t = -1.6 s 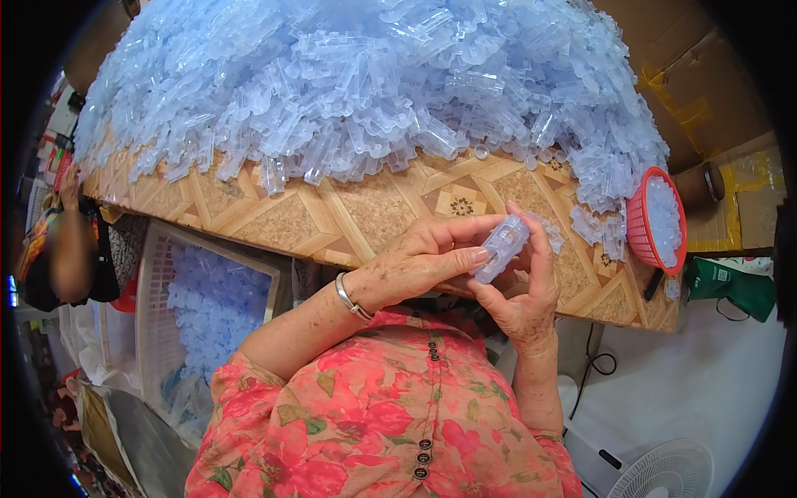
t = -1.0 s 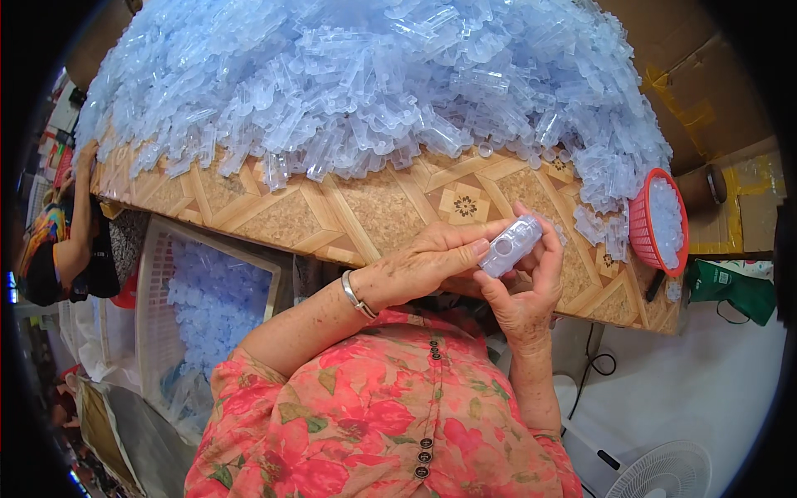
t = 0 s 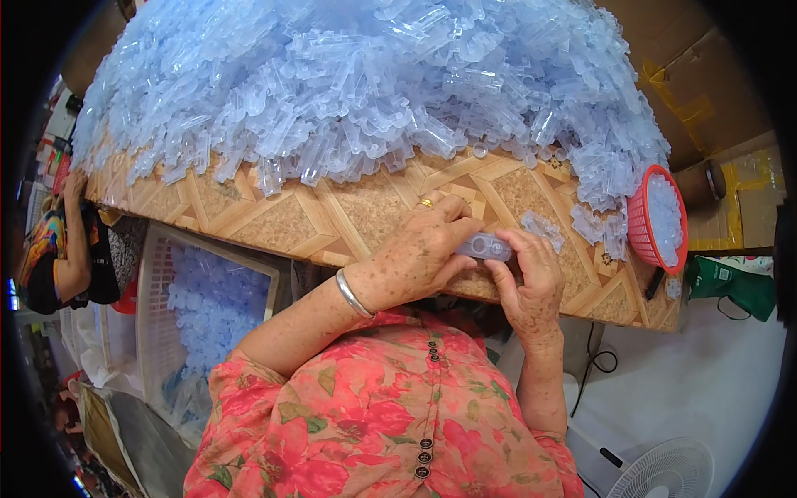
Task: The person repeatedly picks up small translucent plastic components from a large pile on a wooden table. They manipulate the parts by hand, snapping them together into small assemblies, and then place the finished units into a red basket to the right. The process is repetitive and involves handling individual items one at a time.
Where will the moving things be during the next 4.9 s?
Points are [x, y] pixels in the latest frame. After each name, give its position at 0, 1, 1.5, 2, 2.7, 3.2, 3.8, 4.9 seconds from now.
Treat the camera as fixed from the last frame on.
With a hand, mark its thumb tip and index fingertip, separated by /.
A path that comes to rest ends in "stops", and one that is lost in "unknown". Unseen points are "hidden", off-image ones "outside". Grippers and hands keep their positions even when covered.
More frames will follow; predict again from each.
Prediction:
small round plastic cap: [479, 149] [479, 149] [479, 149] [484, 150] [505, 195] [468, 181] [482, 239] [469, 236]
left hand: [466, 256]/[484, 224] [463, 255]/[471, 215] [461, 255]/[471, 216] [465, 261]/[476, 218] [465, 261]/[477, 221] [465, 260]/[475, 221] [467, 258]/[476, 223] [471, 257]/[470, 214]
right hand: [487, 264]/[501, 232] outside outside [489, 160]/[491, 146] [498, 202]/[516, 200] [478, 193]/[476, 166] [495, 255]/[501, 232] [505, 246]/[516, 220]

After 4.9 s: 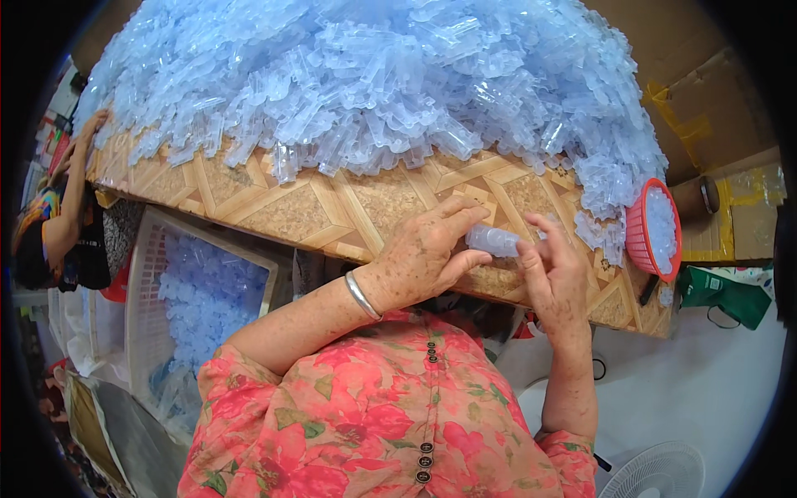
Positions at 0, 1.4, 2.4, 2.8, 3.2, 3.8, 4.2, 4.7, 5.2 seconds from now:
translucent blue plastic assembly: [493, 240] [472, 253] hidden hidden hidden hidden hidden hidden hidden
small round plastic cap: [481, 237] [467, 255] hidden hidden hidden hidden hidden hidden hidden
translucent blue plastic half shell: [553, 237] [553, 237] [553, 237] [549, 237] [524, 239] [503, 230] stops
translucent blue plastic half shell: [592, 230] [592, 230] [592, 230] [585, 235] [566, 257] [552, 255] [548, 253] [510, 246] [520, 250]
left hand: [483, 256]/[484, 216] [463, 267]/[483, 239] [454, 259]/[478, 224] [501, 272]/[536, 238] [488, 254]/[501, 238] [476, 247]/[495, 198] [475, 250]/[494, 202] [473, 251]/[486, 212] [477, 250]/[493, 217]
right hand: [514, 248]/[525, 224] [471, 250]/[478, 241] [526, 266]/[543, 250] [574, 263]/[588, 252] [555, 277]/[568, 265] [543, 273]/[558, 252] [537, 273]/[554, 250] [497, 277]/[521, 240] [495, 272]/[527, 240]

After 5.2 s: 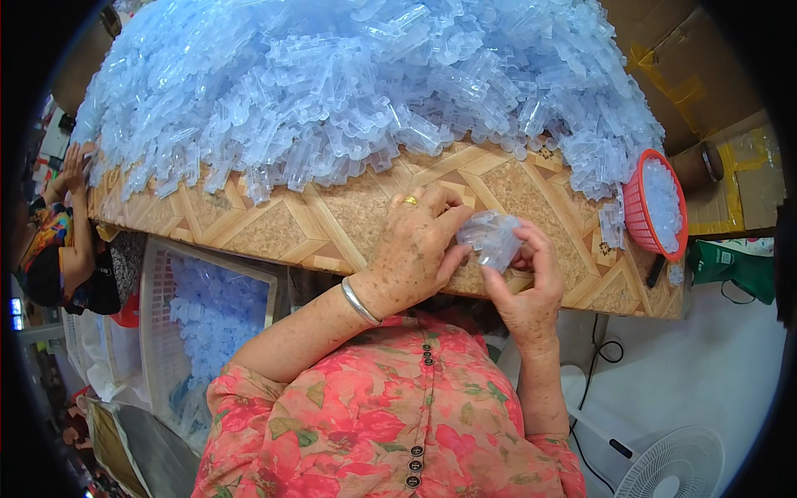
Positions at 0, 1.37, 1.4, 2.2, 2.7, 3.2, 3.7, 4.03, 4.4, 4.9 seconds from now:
translucent blue plastic half shell: [479, 230] [477, 224] [480, 224] [492, 228] [499, 231] [509, 224] [490, 214] [473, 207] stops
translucent blue plastic half shell: [499, 244] [518, 245] [515, 246] [513, 252] [504, 258] [503, 245] stops
translucent blue plastic half shell: [613, 224] [613, 224] [613, 224] [613, 224] [613, 224] [616, 215] [569, 236] [546, 228] [543, 228] [538, 219]
left hand: [460, 246]/[470, 211] [464, 255]/[470, 198] [468, 256]/[474, 197] [480, 259]/[485, 203] [472, 258]/[492, 193] [473, 253]/[493, 212] [461, 232]/[480, 186] [440, 225]/[460, 178] [458, 226]/[461, 182] [454, 216]/[458, 185]
right hand: [482, 267]/[513, 230] [502, 267]/[540, 218] [497, 271]/[536, 220] [495, 274]/[533, 227] [482, 278]/[505, 221] [575, 237]/[604, 218] [562, 255]/[574, 238] [540, 267]/[548, 235] [535, 269]/[546, 233] [527, 238]/[558, 193]

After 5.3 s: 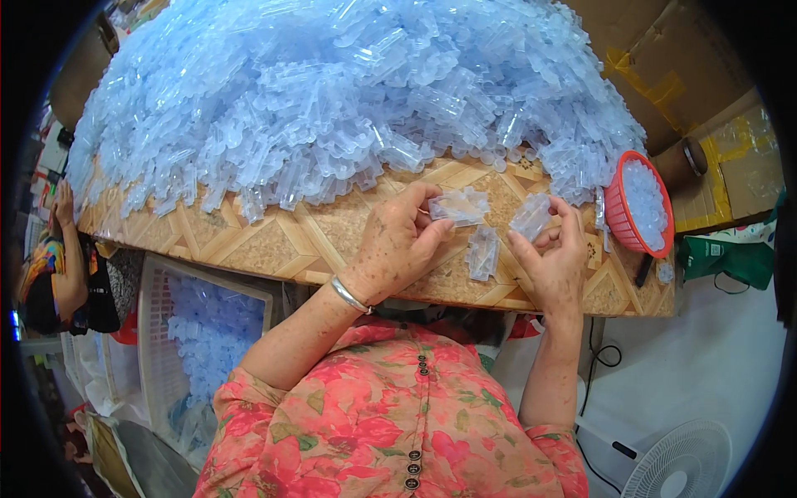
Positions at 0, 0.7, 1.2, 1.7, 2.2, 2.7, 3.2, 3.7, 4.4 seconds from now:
translucent blue plastic half shell: [458, 207] [467, 248] [476, 248] [481, 255] [474, 254] [478, 242] [442, 229] [457, 246] [464, 246]
translucent blue plastic half shell: [530, 217] [479, 232] [479, 241] [482, 250] [475, 249] [479, 238] [444, 228] [454, 246] [461, 248]
left hand: [443, 222]/[439, 197] [448, 228]/[465, 220] [461, 245]/[481, 212] [464, 258]/[486, 221] [460, 257]/[482, 218] [466, 263]/[479, 209] [436, 254]/[440, 215] [445, 261]/[448, 232] [454, 260]/[452, 233]
right hand: [508, 238]/[547, 201] [453, 276]/[495, 208] [456, 280]/[500, 212] [458, 286]/[504, 222] [452, 285]/[498, 220] [443, 272]/[503, 218] [456, 261]/[496, 202] [464, 260]/[466, 235] [513, 189]/[510, 167]

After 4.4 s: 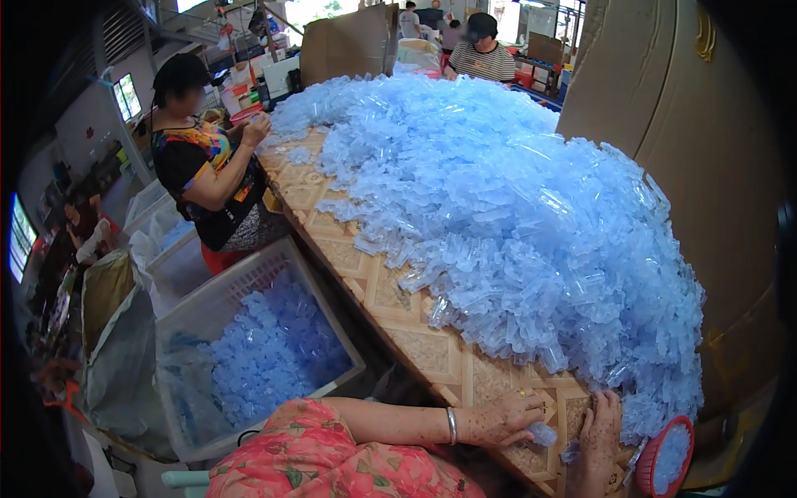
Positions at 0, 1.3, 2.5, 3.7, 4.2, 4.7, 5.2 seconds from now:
translucent blue plastic half shell: [540, 433] [535, 430] [535, 428] [526, 438] [525, 443] [516, 426] hidden
translucent blue plastic half shell: [540, 433] [535, 430] [535, 428] [526, 438] [525, 443] [516, 426] hidden
left hand: [528, 439]/[539, 421] [524, 437]/[537, 418] [521, 435]/[538, 421] [536, 431]/[536, 430] [528, 435]/[528, 437] [514, 420]/[523, 417] [291, 297]/[292, 275]
right hand: [591, 412]/[599, 397] [534, 446]/[547, 432] [533, 433]/[544, 422] [528, 435]/[531, 428] [519, 440]/[530, 428] [527, 433]/[542, 417] [594, 445]/[600, 439]

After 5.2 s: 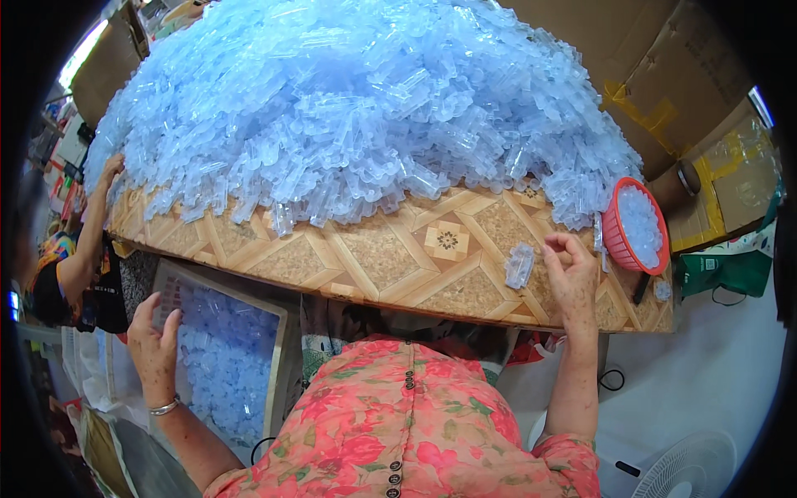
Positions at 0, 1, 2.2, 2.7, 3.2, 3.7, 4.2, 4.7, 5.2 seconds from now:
translucent blue plastic half shell: [519, 265] [519, 265] [467, 263] [465, 262] [469, 262] [466, 257] stops
translucent blue plastic half shell: hidden hidden [551, 230] [550, 235] [520, 270] [511, 268] [510, 260] [521, 267] [480, 284]
left hand: [171, 313]/[157, 294] [446, 285]/[451, 261] [453, 284]/[462, 243] [452, 284]/[459, 242] [448, 277]/[461, 239] [449, 276]/[455, 241] unknown
right hand: [544, 248]/[548, 239] [534, 236]/[536, 226] [553, 260]/[554, 252] [542, 252]/[563, 241] [538, 288]/[533, 253] [529, 290]/[526, 265] [507, 287]/[531, 257] [544, 277]/[526, 257] [522, 285]/[507, 262]

